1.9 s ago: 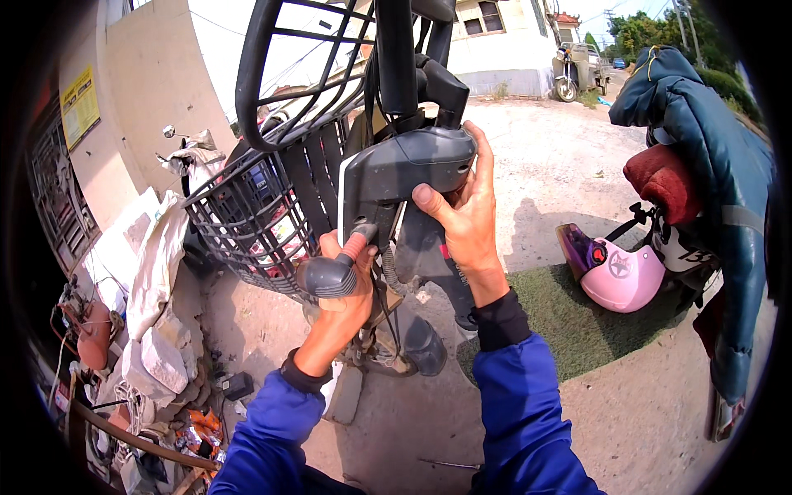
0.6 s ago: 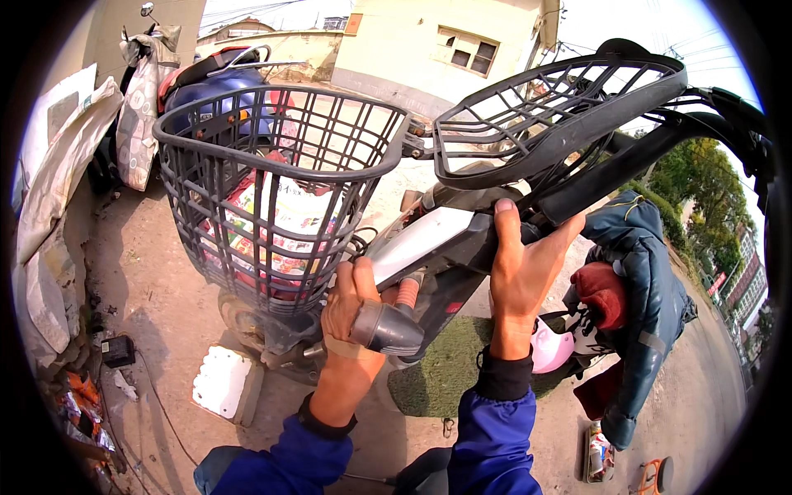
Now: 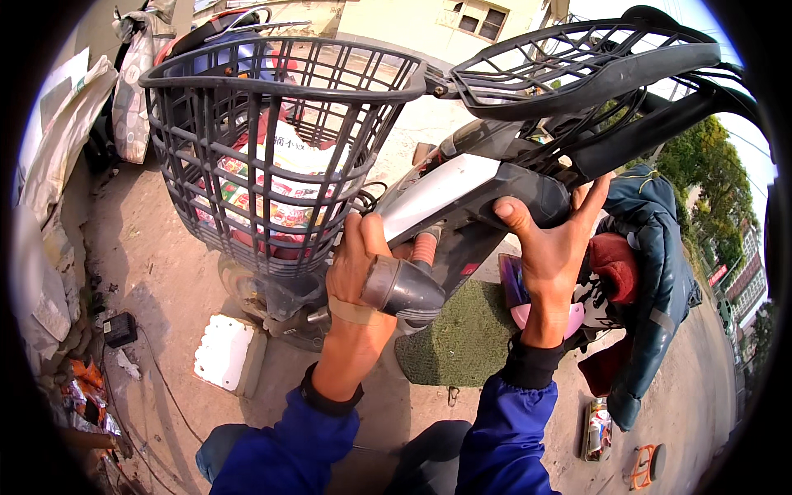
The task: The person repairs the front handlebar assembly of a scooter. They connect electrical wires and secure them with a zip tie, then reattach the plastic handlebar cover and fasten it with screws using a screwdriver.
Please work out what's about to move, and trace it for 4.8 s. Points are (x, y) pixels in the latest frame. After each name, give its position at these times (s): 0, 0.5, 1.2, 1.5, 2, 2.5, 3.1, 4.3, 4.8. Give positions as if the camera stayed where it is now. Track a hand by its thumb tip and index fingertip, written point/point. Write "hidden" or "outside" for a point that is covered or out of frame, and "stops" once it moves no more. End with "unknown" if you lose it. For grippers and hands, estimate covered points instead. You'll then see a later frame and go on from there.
black plastic scooter cover with turn signal: (493, 200) (491, 181) (488, 183) (474, 172) (460, 159) (460, 161) (485, 181) stops
left hand: (427, 242)/(381, 232) (393, 243)/(410, 218) (400, 232)/(407, 221) (385, 227)/(392, 215) (370, 218)/(353, 212) (368, 219)/(369, 203) (401, 242)/(403, 220) (390, 254)/(383, 225) (399, 244)/(377, 210)
right hand: (489, 198)/(601, 155) (509, 197)/(539, 167) (520, 213)/(540, 173) (507, 207)/(536, 163) (514, 203)/(528, 157) (509, 194)/(531, 164) (444, 204)/(520, 181) (446, 204)/(510, 176) (445, 204)/(515, 186)

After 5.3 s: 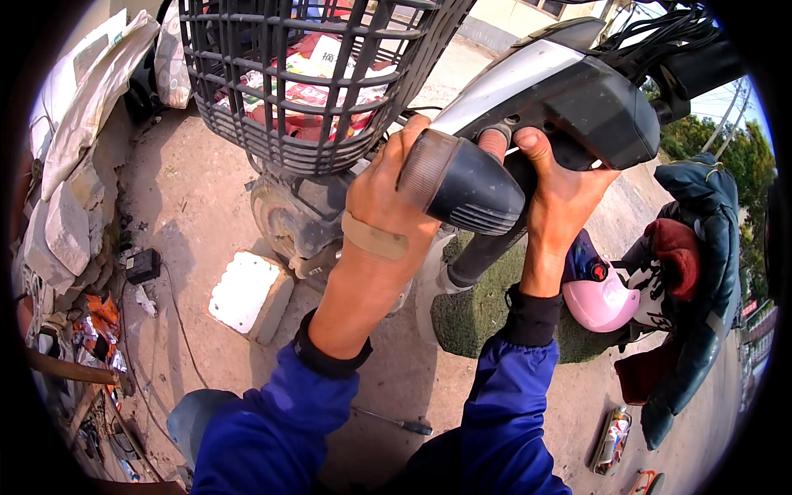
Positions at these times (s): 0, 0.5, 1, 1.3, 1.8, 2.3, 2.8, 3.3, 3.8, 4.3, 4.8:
black plastic scooter cover with turn signal: (572, 105) (575, 113) (578, 116) (585, 132) (586, 188) (574, 134) (571, 126) (575, 129) (561, 123) (569, 117) (580, 121)
left hand: (446, 185)/(441, 138) (437, 183)/(439, 128) (452, 189)/(440, 123) (463, 186)/(464, 143) (461, 195)/(432, 125) (456, 175)/(447, 127) (461, 174)/(460, 139) (463, 182)/(435, 129) (455, 180)/(464, 149) (460, 170)/(457, 149) (466, 176)/(457, 155)
right hand: (518, 121)/(590, 114) (515, 132)/(575, 112) (528, 137)/(567, 116) (546, 152)/(580, 130) (635, 264)/(665, 223) (621, 181)/(669, 162) (546, 145)/(642, 111) (546, 143)/(635, 114) (542, 140)/(598, 68) (552, 125)/(621, 77) (541, 106)/(671, 120)

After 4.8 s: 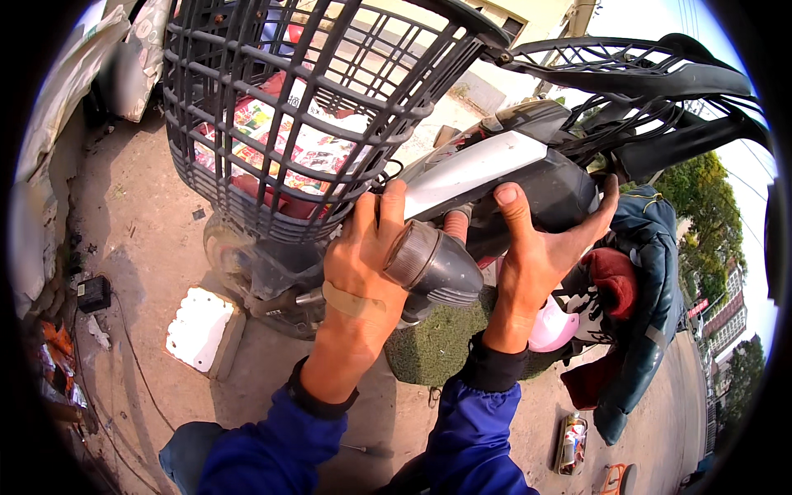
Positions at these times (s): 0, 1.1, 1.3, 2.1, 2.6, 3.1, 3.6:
black plastic scooter cover with turn signal: (530, 188) (527, 185) (526, 182) (529, 188) (519, 169) (540, 200) (533, 176)
left hand: (422, 232)/(417, 214) (420, 211)/(431, 199) (404, 201)/(434, 188) (410, 209)/(446, 195) (385, 199)/(413, 185) (371, 235)/(379, 197) (414, 220)/(412, 204)
right hand: (498, 178)/(612, 181) (482, 154)/(615, 193) (472, 156)/(612, 182) (499, 162)/(607, 200) (468, 157)/(601, 198) (504, 165)/(612, 186) (507, 169)/(607, 193)

